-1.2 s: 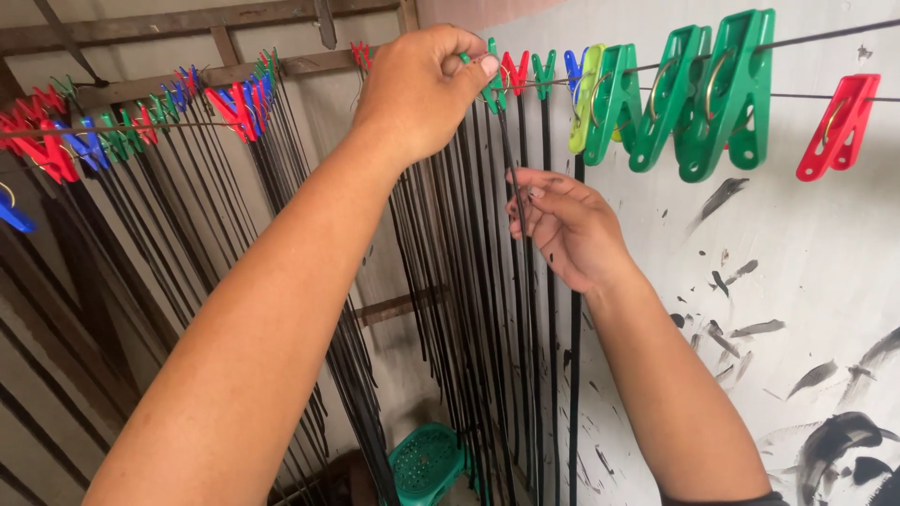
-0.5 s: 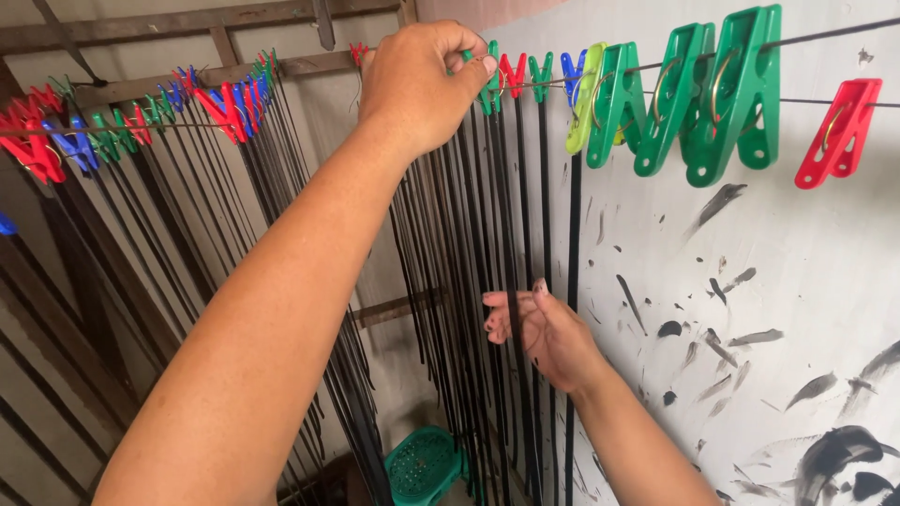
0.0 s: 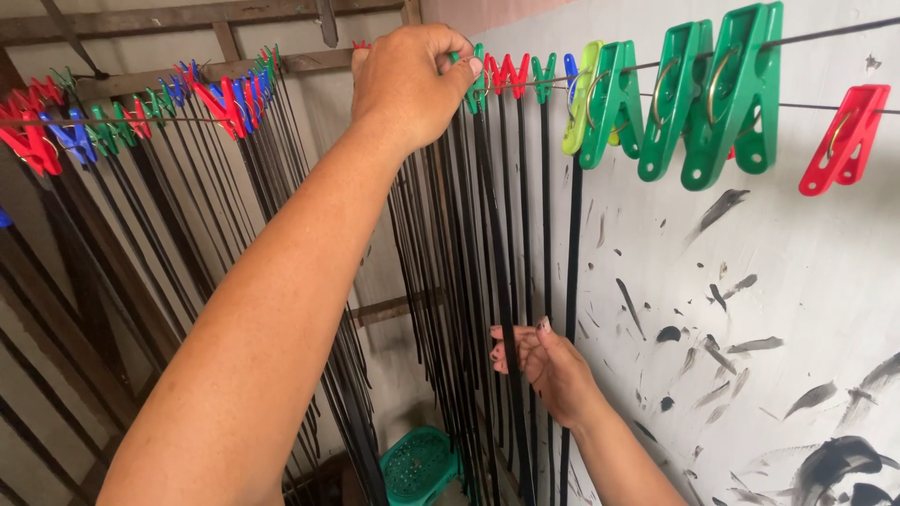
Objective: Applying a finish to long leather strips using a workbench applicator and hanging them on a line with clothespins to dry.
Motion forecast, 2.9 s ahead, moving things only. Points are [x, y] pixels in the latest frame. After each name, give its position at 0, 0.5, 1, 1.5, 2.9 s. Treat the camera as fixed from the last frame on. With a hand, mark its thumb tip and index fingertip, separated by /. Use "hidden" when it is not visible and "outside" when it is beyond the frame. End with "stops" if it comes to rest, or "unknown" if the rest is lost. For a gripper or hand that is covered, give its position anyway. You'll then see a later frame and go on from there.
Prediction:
left hand: [474, 60]/[474, 66] [477, 53]/[474, 58] [476, 40]/[472, 68] [475, 48]/[476, 61] [416, 120]/[424, 111]
right hand: [542, 324]/[496, 332] [550, 342]/[511, 350] [551, 348]/[507, 358] [551, 352]/[510, 361] [548, 355]/[507, 367]

